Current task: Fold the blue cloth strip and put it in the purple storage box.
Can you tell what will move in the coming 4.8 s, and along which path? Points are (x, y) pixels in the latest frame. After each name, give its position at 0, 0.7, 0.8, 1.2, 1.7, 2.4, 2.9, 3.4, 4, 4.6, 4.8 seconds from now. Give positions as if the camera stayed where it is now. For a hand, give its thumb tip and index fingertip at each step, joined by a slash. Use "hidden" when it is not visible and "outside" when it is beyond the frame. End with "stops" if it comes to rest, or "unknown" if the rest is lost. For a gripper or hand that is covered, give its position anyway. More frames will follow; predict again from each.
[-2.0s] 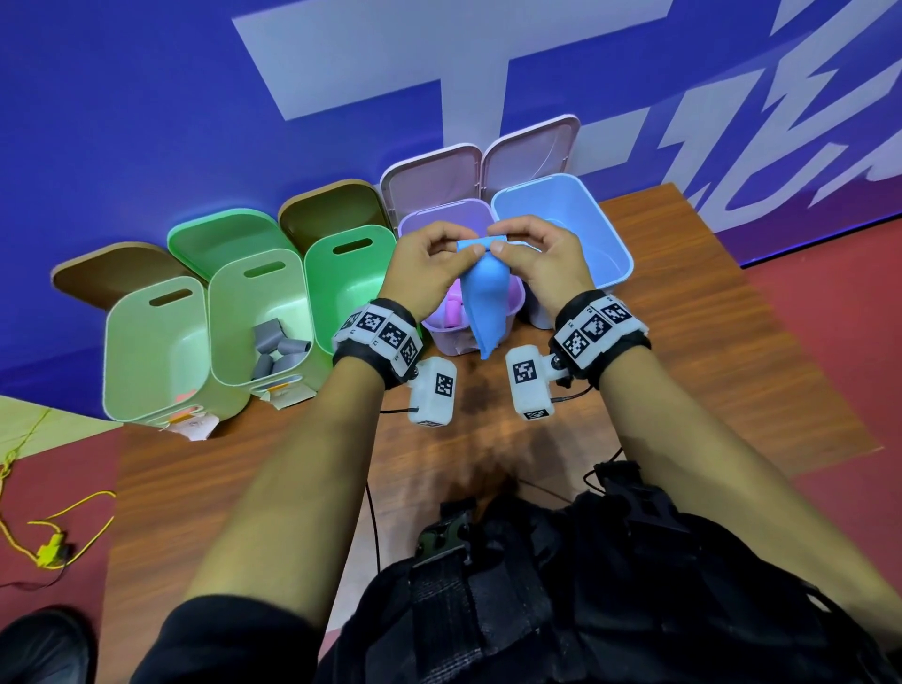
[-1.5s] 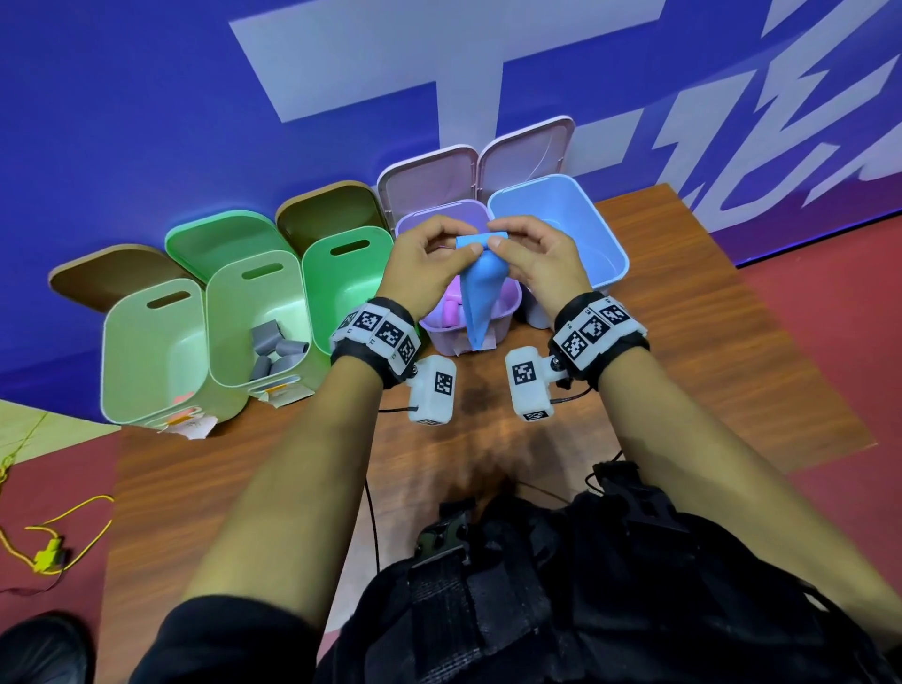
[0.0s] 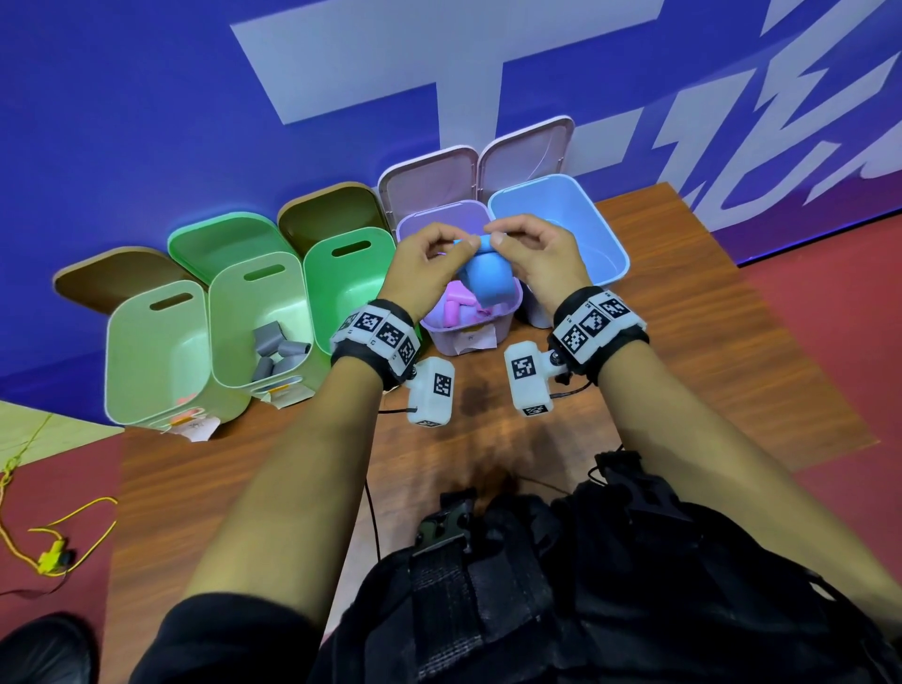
blue cloth strip: (488, 274) (486, 275) (496, 271) (500, 268) (496, 268) (501, 261) (525, 251) (554, 253) (550, 262) (545, 285) (545, 285)
left hand: (474, 246)/(471, 244) (479, 253)/(477, 240) (484, 250)/(481, 240) (486, 250)/(486, 238) (487, 248)/(490, 230) (489, 257)/(491, 247) (516, 251)/(517, 240) (548, 263)/(545, 256) (541, 266)/(541, 260) (531, 267)/(536, 263) (527, 265)/(534, 261)
right hand: (493, 240)/(485, 232) (497, 243)/(493, 237) (499, 245)/(497, 236) (507, 247)/(506, 237) (505, 235)/(486, 230) (512, 248)/(509, 238) (534, 253)/(534, 244) (557, 265)/(560, 255) (557, 266)/(559, 264) (562, 279)/(559, 276) (551, 270)/(545, 268)

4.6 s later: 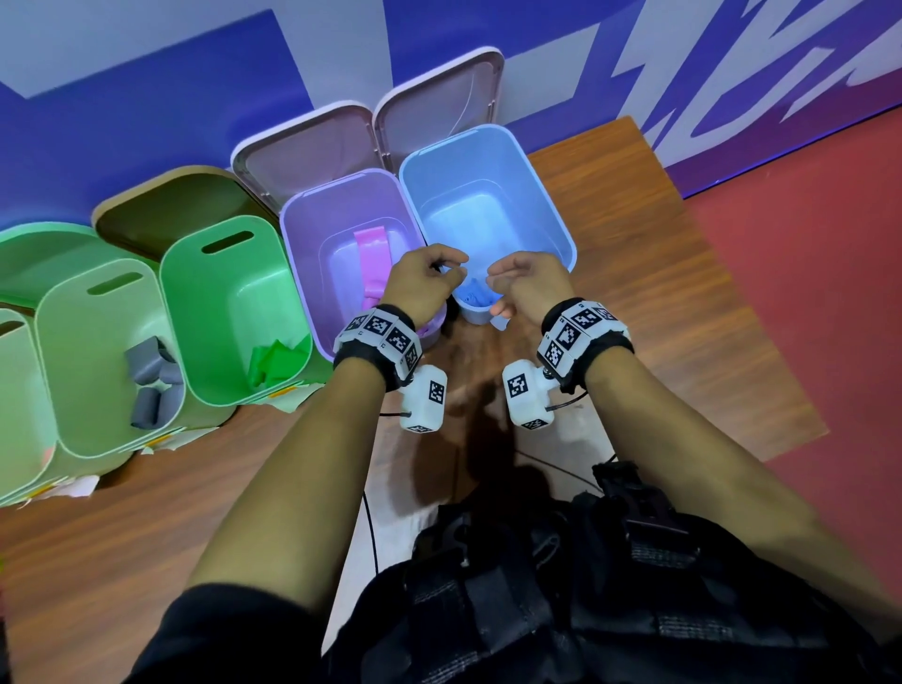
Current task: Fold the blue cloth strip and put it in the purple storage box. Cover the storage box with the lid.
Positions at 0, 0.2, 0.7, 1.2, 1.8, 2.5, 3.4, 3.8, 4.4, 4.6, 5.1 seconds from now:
left hand: (457, 268)/(463, 260) (449, 269)/(458, 264) (292, 318)/(300, 309) (85, 411)/(97, 394) outside outside outside outside outside outside outside
right hand: (496, 283)/(491, 279) (480, 276)/(472, 274) (313, 306)/(301, 315) (182, 370)/(173, 378) outside outside outside outside (26, 489)/(59, 424) (35, 496)/(66, 428) (45, 474)/(80, 421)

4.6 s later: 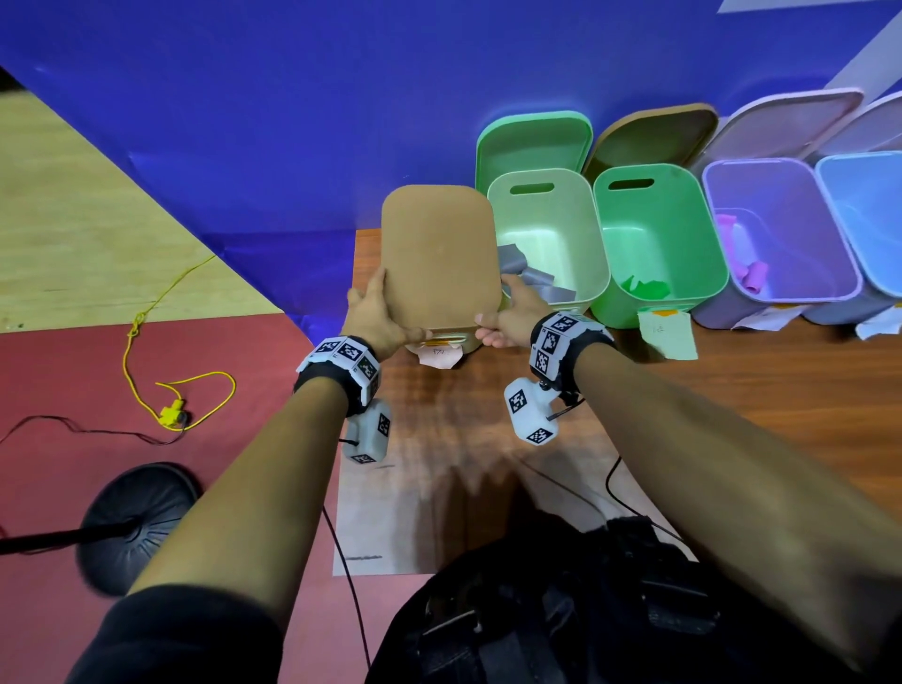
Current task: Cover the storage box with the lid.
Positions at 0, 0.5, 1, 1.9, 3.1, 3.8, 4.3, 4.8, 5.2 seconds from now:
brown lid: (440, 257) (438, 260) (438, 259) (436, 256) (435, 236) (424, 220) stops
mint green lid: (534, 142) (534, 142) (534, 142) (534, 142) (534, 142) (535, 137) (549, 139) (560, 137) (573, 172)
left hand: (430, 336)/(382, 269) (429, 320)/(387, 275) (432, 314)/(392, 269) (448, 291)/(413, 238) (455, 258)/(422, 215) (507, 183)/(477, 149) (497, 145)/(494, 141) (504, 138)/(501, 131) (531, 195)/(513, 182)
right hand: (476, 318)/(495, 278) (484, 305)/(501, 278) (488, 297)/(497, 258) (481, 277)/(478, 243) (504, 241)/(488, 213) (582, 182)/(597, 127) (592, 173)/(599, 131) (603, 176)/(616, 128) (620, 213)/(627, 171)

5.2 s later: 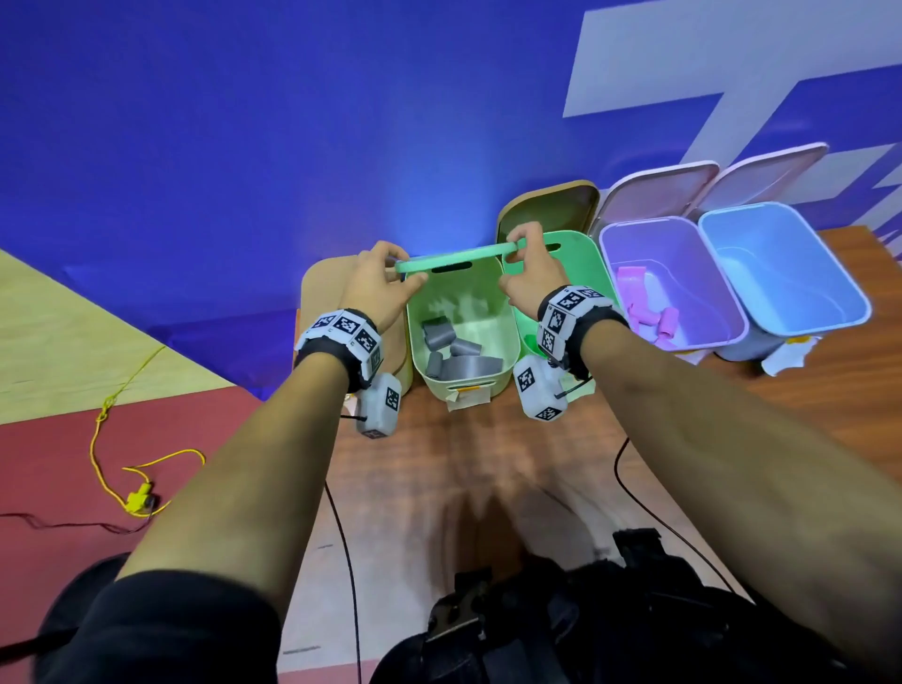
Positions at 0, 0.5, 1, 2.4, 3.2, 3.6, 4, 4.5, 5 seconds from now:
mint green lid: (455, 257) (461, 290) (462, 308) (460, 315) (440, 291) stops
brown lid: (550, 209) (550, 209) (550, 209) (550, 209) (550, 209) (547, 206) (557, 215) (565, 222) (574, 252)
left hand: (425, 278)/(409, 268) (436, 347)/(422, 316) (443, 371)/(417, 336) (446, 368)/(428, 333) (502, 278)/(482, 245) (520, 252)/(497, 213) (515, 222)/(509, 222) (519, 224)/(518, 223) (546, 279)/(528, 249)
right hand: (508, 286)/(508, 249) (500, 332)/(516, 302) (502, 345)/(518, 324) (509, 357)/(508, 317) (575, 264)/(573, 226) (591, 241)/(598, 183) (597, 241)/(596, 201) (603, 246)/(605, 208) (608, 259)/(627, 241)

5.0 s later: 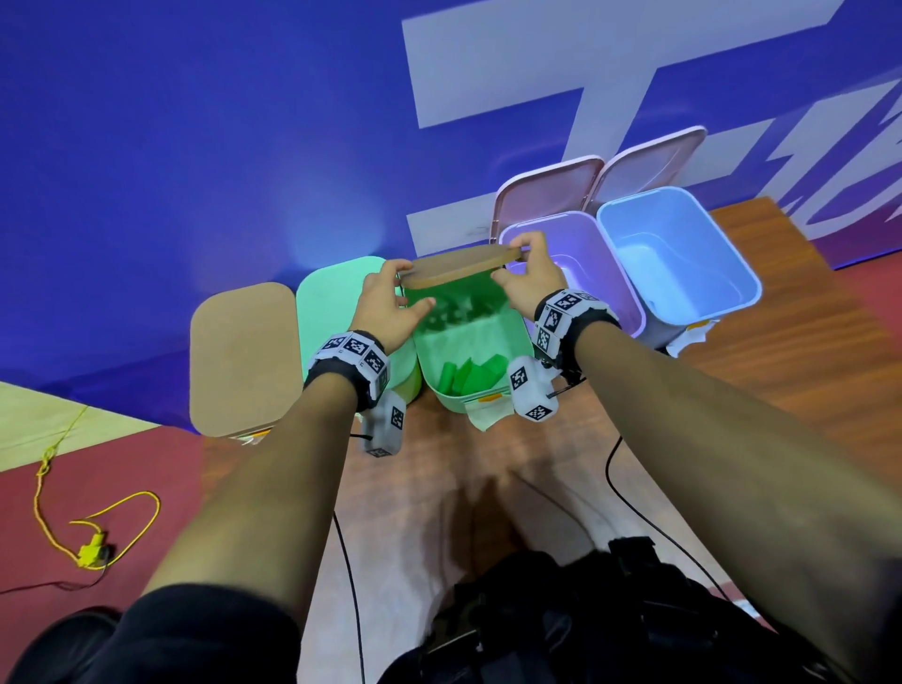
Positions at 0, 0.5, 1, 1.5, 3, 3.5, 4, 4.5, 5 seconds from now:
brown lid: (459, 265) (460, 289) (462, 307) (462, 308) (462, 317) (466, 316) (463, 309) (418, 303) (418, 303)
left hand: (432, 296)/(413, 266) (446, 346)/(425, 319) (449, 389)/(429, 340) (452, 396)/(434, 330) (453, 405)/(434, 348) (451, 388)/(437, 356) (465, 394)/(446, 340) (522, 298)/(497, 276) (522, 226)/(507, 191)
right hand: (494, 269)/(509, 248) (520, 325)/(515, 295) (523, 340)/(521, 323) (528, 345)/(522, 323) (510, 366)/(516, 316) (506, 377)/(517, 330) (517, 364)/(518, 332) (578, 274)/(569, 247) (587, 218)/(598, 161)

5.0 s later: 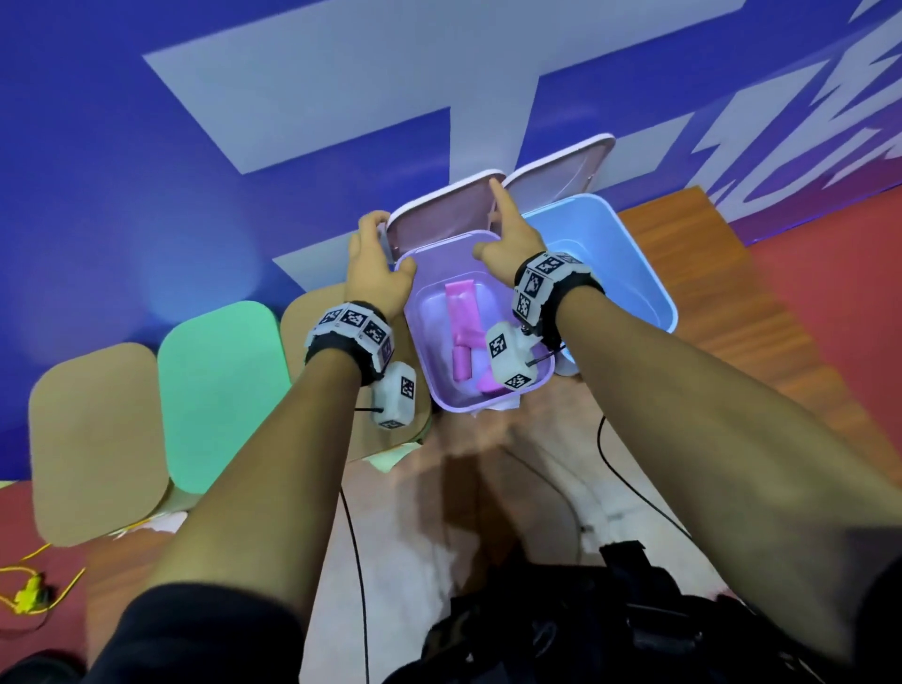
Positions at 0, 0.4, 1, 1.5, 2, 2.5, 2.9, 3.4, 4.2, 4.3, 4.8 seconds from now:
pale pink lid: (443, 213) (446, 217) (457, 238) (462, 293) (475, 315) (484, 346) (487, 346) (482, 333) stops
left hand: (409, 265)/(389, 223) (388, 235)/(387, 230) (410, 242)/(415, 245) (462, 342)/(440, 318) (481, 393)/(457, 352) (507, 457)/(467, 376) (489, 458)/(466, 379) (476, 427)/(461, 371) (475, 426)/(459, 374) (476, 427)/(460, 374) (476, 410)/(456, 373)
right hand: (484, 251)/(492, 180) (499, 232)/(508, 179) (499, 229)/(496, 215) (525, 280)/(527, 285) (541, 342)/(540, 307) (570, 379)/(566, 371) (576, 375)/(571, 369) (567, 367)/(552, 351) (567, 372)/(567, 364) (566, 372)/(563, 361) (566, 380)/(556, 365)

